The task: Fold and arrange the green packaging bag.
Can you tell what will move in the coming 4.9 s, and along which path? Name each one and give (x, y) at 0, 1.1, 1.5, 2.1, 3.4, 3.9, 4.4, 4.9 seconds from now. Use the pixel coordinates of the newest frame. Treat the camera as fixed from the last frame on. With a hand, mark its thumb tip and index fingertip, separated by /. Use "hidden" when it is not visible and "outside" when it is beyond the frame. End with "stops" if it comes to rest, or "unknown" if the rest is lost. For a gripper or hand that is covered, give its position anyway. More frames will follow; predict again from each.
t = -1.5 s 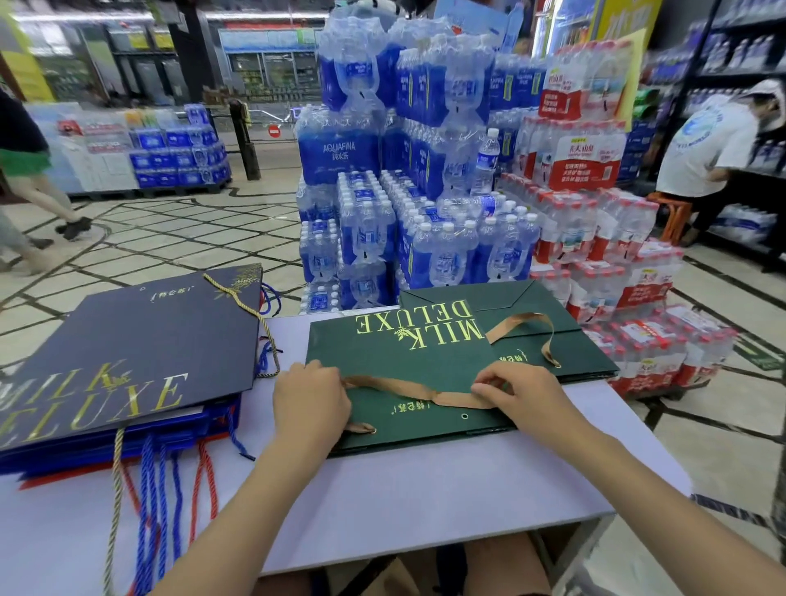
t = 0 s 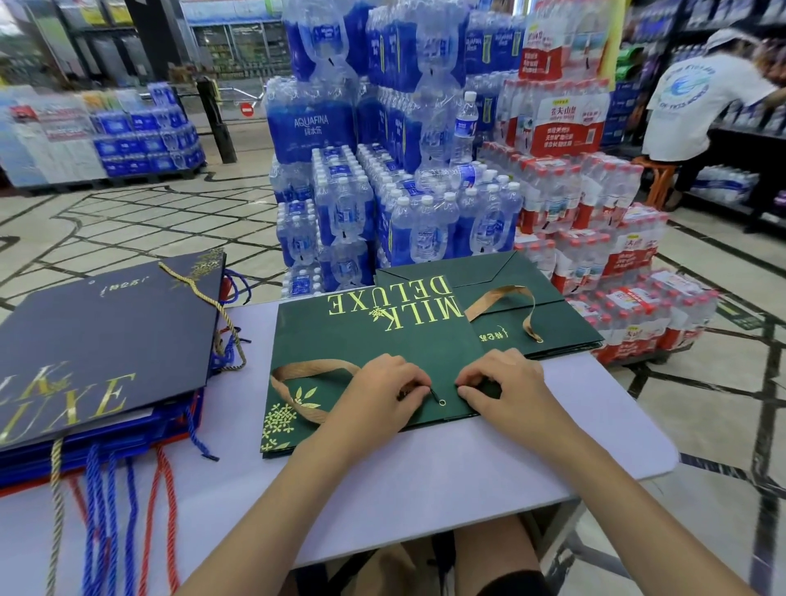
green paper gift bag with tan ribbon handles: (372, 355) (371, 350) (372, 352) (373, 354) (374, 358) (367, 363) (374, 360) (389, 317)
left hand: (428, 384)/(431, 383) (429, 386)/(429, 390) (422, 388)/(435, 382) (416, 380)/(431, 381) (395, 328)/(395, 329) (379, 310)/(375, 300) (327, 391)/(298, 368) (248, 368)/(276, 342)
right hand: (460, 385)/(456, 384) (450, 394)/(457, 385) (458, 371)/(476, 378) (453, 389)/(463, 406) (424, 420)/(455, 404) (419, 376)/(445, 392) (419, 356)/(467, 328) (483, 287)/(479, 286)

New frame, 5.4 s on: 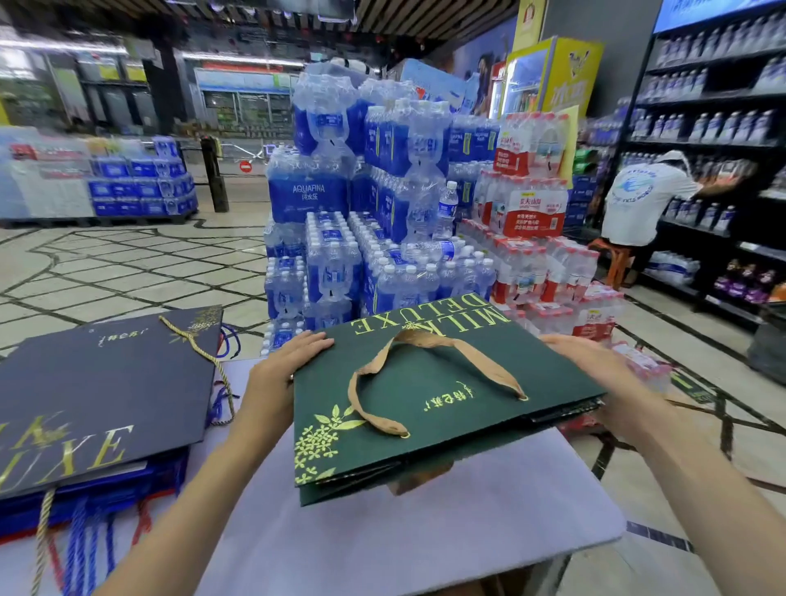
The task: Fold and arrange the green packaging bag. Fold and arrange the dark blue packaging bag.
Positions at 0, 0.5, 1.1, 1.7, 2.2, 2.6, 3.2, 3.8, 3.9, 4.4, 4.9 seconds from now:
green paper gift bag with tan ribbon handles: (430, 383) (463, 281) (457, 372) (448, 366) (420, 381) stops
dark blue paper gift bag with gold cord handles: (96, 393) (96, 393) (96, 393) (96, 393) (96, 393) (96, 393) (92, 385) (231, 314) (265, 304) (352, 339) (381, 343)
left hand: (316, 373)/(329, 344) (386, 330)/(389, 324) (398, 389)/(371, 387) (391, 386)/(377, 392) (309, 343)/(314, 334) (30, 401)/(32, 403) outside (81, 346)/(53, 344) (125, 337)/(98, 331) (299, 395)/(297, 364) (291, 368)/(308, 360)
right hand: (540, 354)/(524, 356) (529, 294)/(536, 291) (505, 364)/(510, 371) (502, 363)/(502, 367) (397, 343)/(408, 343) (158, 380)/(192, 369) (180, 381)/(208, 375) (290, 321)/(281, 308) (321, 323)/(317, 305) (428, 312)/(414, 317) (451, 372)/(462, 361)

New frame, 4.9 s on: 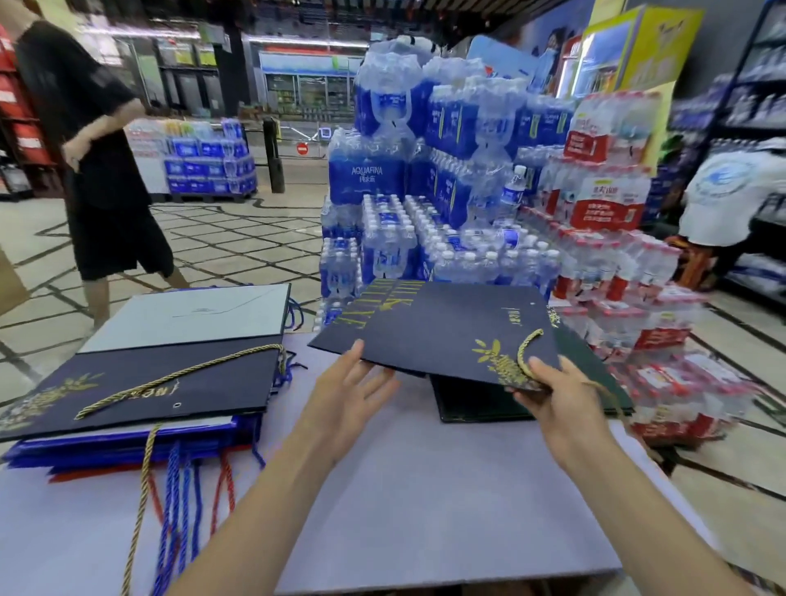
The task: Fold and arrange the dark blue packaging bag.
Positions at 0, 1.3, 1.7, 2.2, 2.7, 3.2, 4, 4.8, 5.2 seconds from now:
dark blue paper gift bag with gold cord handles: (448, 328) (401, 390) stops
left hand: (364, 344)/(377, 338) (359, 408)/(356, 398) (428, 467)/(423, 469) (335, 427)/(335, 428) (438, 444)/(447, 441) (399, 433)/(397, 435) (454, 449)/(459, 446) (451, 438)/(452, 443) (442, 436)/(448, 442)
right hand: (526, 363)/(541, 353) (478, 450)/(505, 502) (473, 447)/(500, 456) (475, 455)/(484, 459) (465, 436)/(482, 452) (478, 463)/(481, 461) (474, 448)/(474, 452) (481, 457)/(476, 442) (483, 454)/(475, 441)

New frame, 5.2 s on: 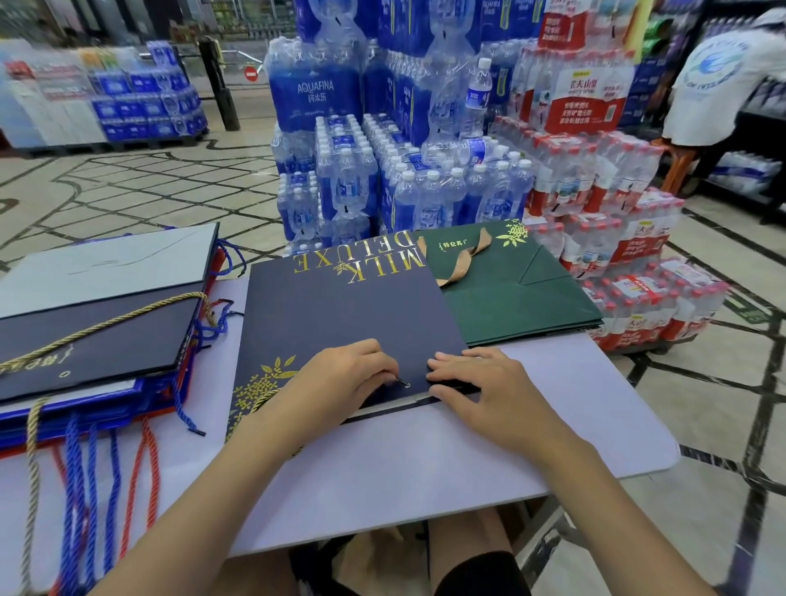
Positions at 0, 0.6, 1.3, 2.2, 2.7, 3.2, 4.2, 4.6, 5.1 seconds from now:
left hand: (390, 373)/(398, 379) (403, 363)/(412, 368) (388, 394)/(405, 373) (382, 374)/(402, 364) (383, 373)/(403, 365) (378, 374)/(398, 371) (349, 302)/(364, 307) (372, 330)/(387, 318) (409, 398)/(387, 323)
right hand: (435, 386)/(428, 373) (438, 372)/(437, 369) (435, 363)/(442, 367) (419, 377)/(427, 400) (421, 366)/(430, 381) (392, 378)/(425, 374) (393, 381)/(430, 386) (414, 366)/(429, 371) (452, 324)/(461, 335)

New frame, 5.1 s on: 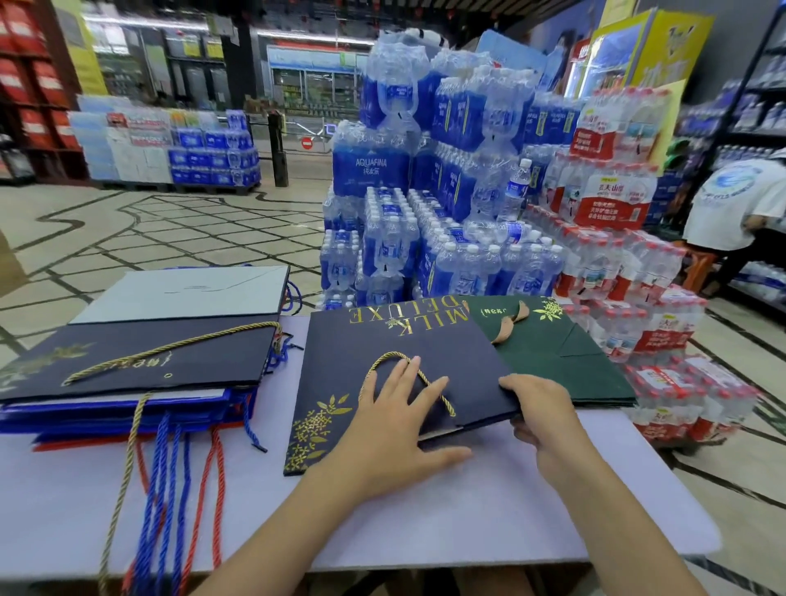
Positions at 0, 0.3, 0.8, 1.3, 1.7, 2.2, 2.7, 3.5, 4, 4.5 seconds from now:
dark blue paper gift bag with gold cord handles: (399, 371) (389, 304) (371, 279) (438, 374) (438, 380) (438, 383) (441, 381) (435, 386) stops
left hand: (462, 443)/(442, 372) (401, 329)/(402, 295) (343, 280)/(337, 259) (344, 409)/(341, 399) (340, 418)/(335, 412) (373, 448)/(378, 437) (393, 478)/(388, 440) (380, 444)/(364, 450) (376, 438)/(364, 449) (385, 446)/(370, 446)
right hand: (501, 381)/(510, 391) (462, 349)/(438, 374) (441, 365)/(454, 354) (540, 398)/(533, 384) (594, 337)/(608, 319) (482, 436)/(467, 430) (387, 411)/(371, 391) (417, 429)/(408, 433) (407, 435)/(387, 434) (416, 443)/(402, 426)

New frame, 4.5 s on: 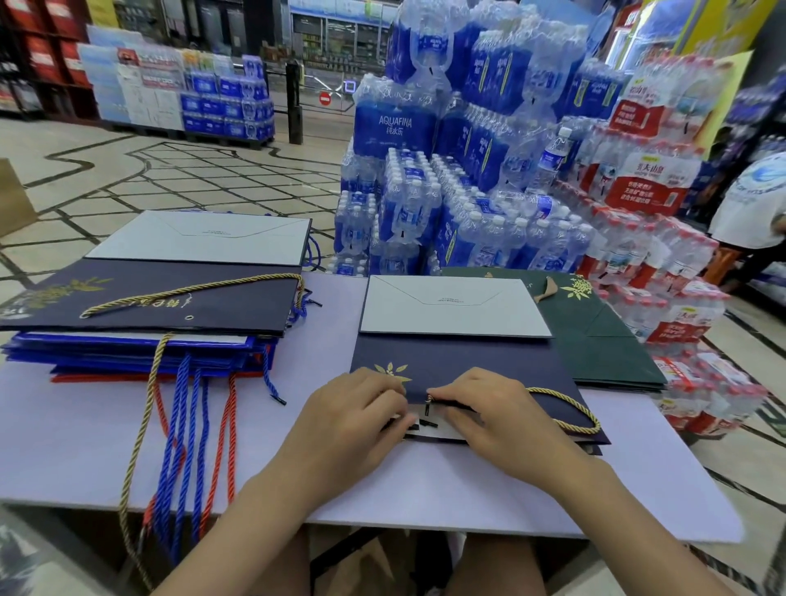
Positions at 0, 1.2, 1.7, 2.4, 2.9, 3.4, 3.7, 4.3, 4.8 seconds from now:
dark blue paper gift bag with gold cord handles: (464, 353) (451, 351) (455, 350) (452, 349) (466, 318) (510, 213) (551, 186) (552, 296) (550, 324)
left hand: (410, 408)/(394, 407) (389, 405)/(379, 415) (407, 417)/(378, 428) (410, 430)/(393, 392) (391, 378)/(388, 364) (418, 261)/(409, 291) (475, 227)/(462, 239) (497, 325)/(469, 335) (489, 333)/(454, 356)
right hand: (441, 408)/(427, 390) (416, 405)/(412, 397) (427, 357)/(434, 384) (528, 379)/(558, 381) (552, 324)/(550, 314) (606, 194)/(603, 189) (648, 178)/(643, 175) (630, 323)/(627, 323) (633, 343)/(632, 342)

